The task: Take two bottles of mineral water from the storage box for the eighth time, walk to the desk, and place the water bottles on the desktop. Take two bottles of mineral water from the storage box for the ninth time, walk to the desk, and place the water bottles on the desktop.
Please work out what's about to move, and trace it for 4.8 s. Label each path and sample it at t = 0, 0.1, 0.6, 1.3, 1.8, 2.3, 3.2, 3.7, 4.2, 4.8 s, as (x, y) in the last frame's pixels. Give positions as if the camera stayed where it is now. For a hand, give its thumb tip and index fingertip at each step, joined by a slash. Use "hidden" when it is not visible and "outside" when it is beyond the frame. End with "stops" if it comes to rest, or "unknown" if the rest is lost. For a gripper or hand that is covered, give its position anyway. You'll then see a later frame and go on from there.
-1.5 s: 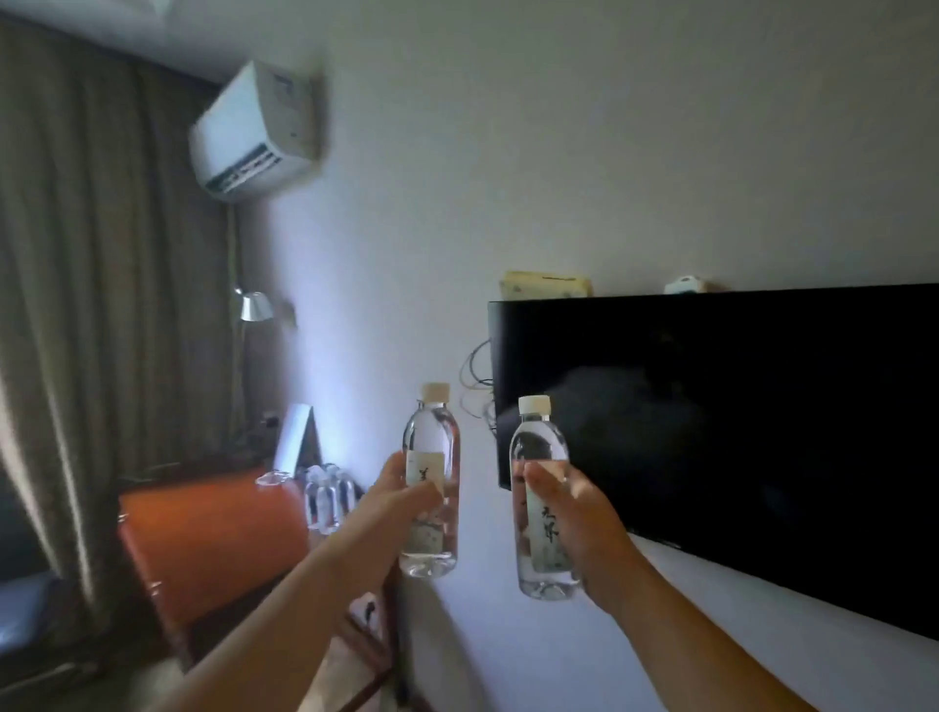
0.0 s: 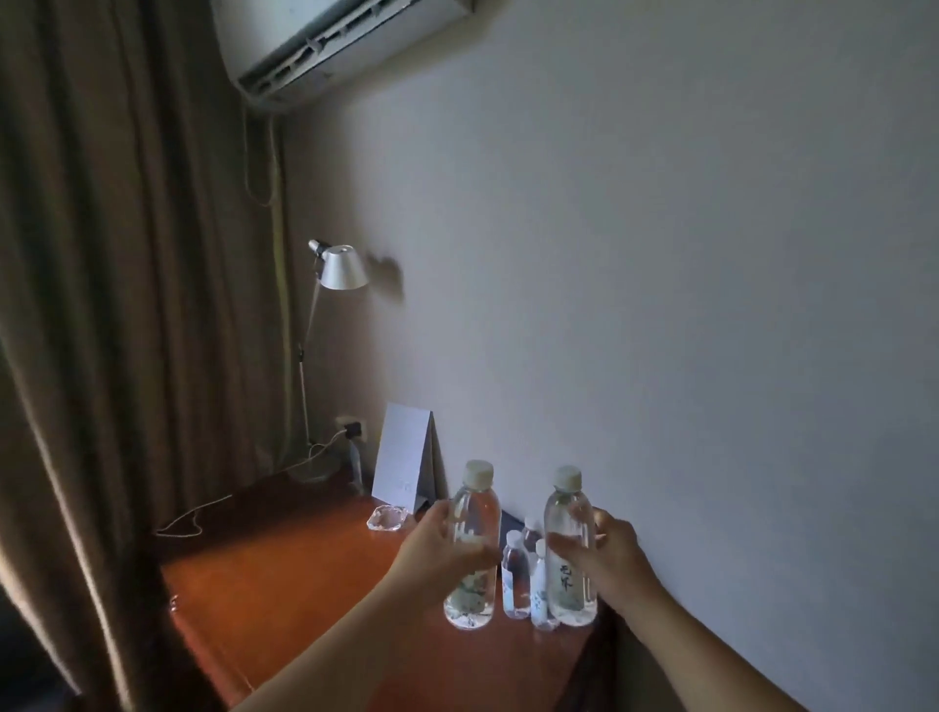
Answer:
clear water bottle with white cap: (472, 548) (472, 541) (492, 578) (502, 600) (511, 593) stops
clear water bottle with white cap: (569, 549) (560, 554) (536, 571) (513, 571) (509, 563) (510, 552) hidden hidden hidden hidden
left hand: (505, 552)/(476, 511) (502, 548)/(477, 511) (503, 597)/(500, 570) (494, 610)/(508, 581) (491, 626)/(497, 593) (618, 623)/(618, 647) unknown
right hand: (543, 539)/(558, 522) (537, 551)/(552, 534) (525, 609)/(543, 590) (516, 632)/(540, 614) (512, 637)/(547, 618) (711, 675)/(708, 679) unknown

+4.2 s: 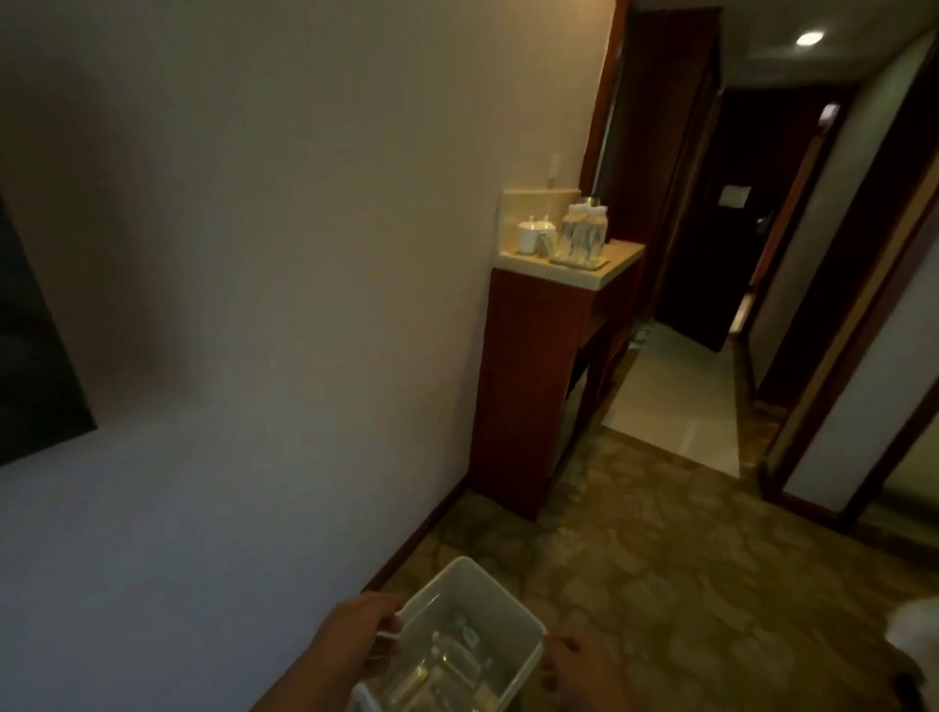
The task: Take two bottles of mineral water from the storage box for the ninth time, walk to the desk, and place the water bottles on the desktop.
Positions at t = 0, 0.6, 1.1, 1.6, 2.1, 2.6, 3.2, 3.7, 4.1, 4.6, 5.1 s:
clear water bottle with white cap: hidden (406, 690) (406, 690) (415, 675) (395, 590) (176, 501) hidden hidden hidden hidden hidden
clear water bottle with white cap: hidden (463, 623) (463, 623) (460, 627) (433, 535) (289, 439) hidden hidden hidden hidden hidden
left hand: (396, 608)/(405, 618) (402, 628)/(406, 632) (410, 688)/(400, 678) (427, 676)/(418, 685) (411, 583)/(408, 592) (238, 484)/(186, 508) unknown
right hand: (551, 640)/(545, 643) (476, 615)/(473, 621) (476, 642)/(482, 648) (463, 657)/(471, 661) (440, 546)/(445, 539) (237, 384)/(234, 416) unknown

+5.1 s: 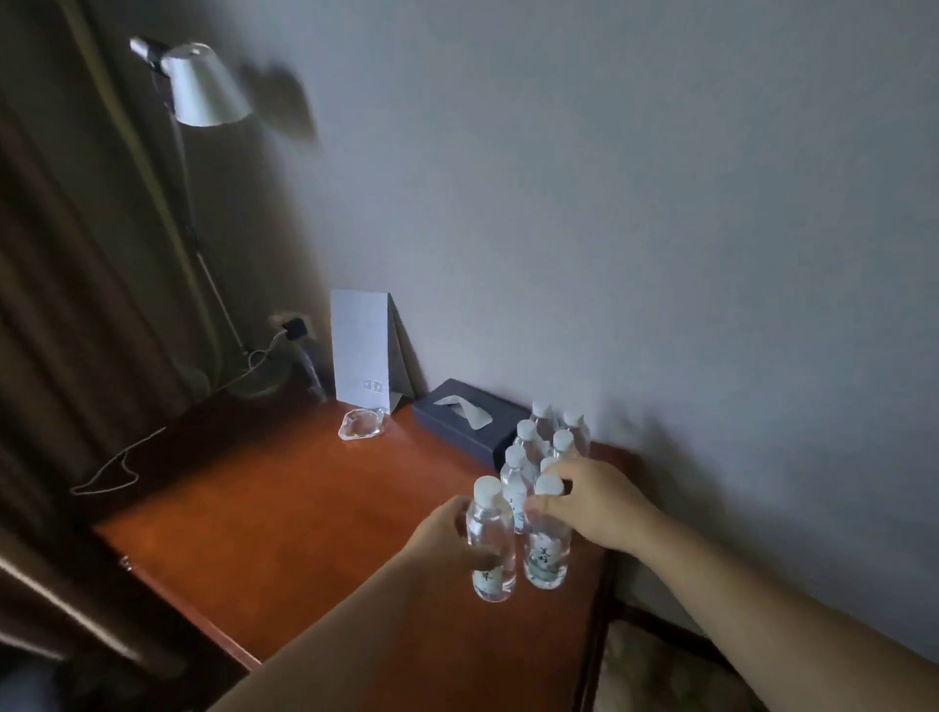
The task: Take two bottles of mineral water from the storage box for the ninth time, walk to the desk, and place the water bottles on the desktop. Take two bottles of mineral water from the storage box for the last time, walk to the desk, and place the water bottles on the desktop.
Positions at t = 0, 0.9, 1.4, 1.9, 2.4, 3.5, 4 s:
clear water bottle with white cap: (491, 540) (499, 519) stops
left hand: (500, 565)/(487, 513) (499, 542)/(502, 502) (465, 421)/(476, 412) outside unknown
right hand: (521, 502)/(558, 506) (509, 506)/(519, 500) (572, 470)/(593, 470) unknown

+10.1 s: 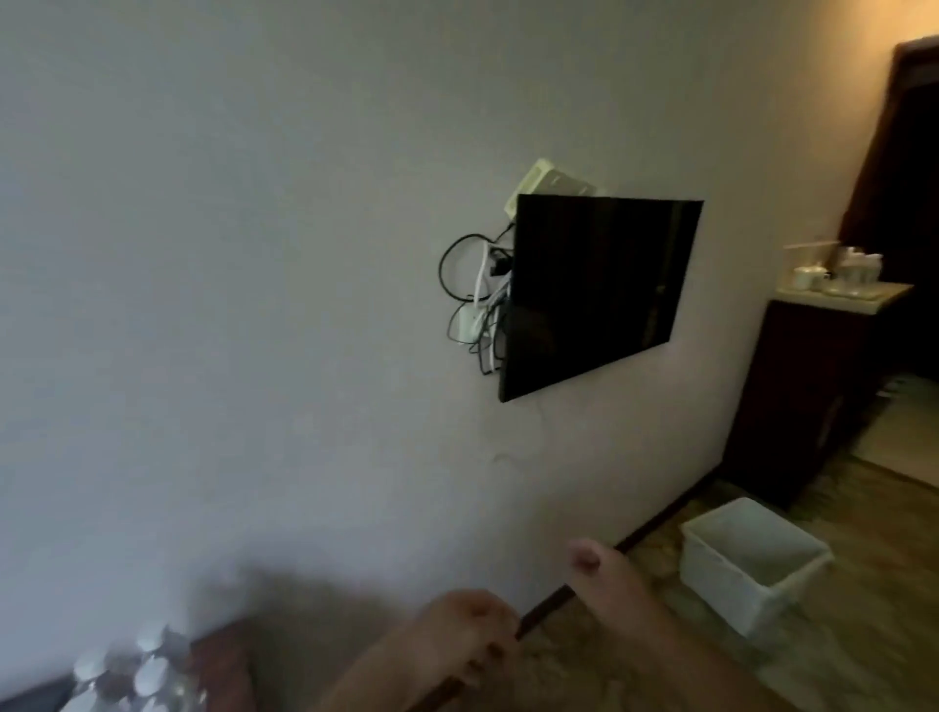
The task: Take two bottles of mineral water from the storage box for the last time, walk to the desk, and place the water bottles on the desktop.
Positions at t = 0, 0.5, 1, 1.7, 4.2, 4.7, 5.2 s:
left hand: (516, 640)/(520, 639) (761, 382)/(771, 377) (757, 336)/(763, 335) (786, 357)/(792, 357) (723, 527)/(712, 518) unknown
right hand: (565, 576)/(565, 559) outside outside/(926, 349) (905, 351)/(896, 356) (738, 507)/(726, 504) unknown

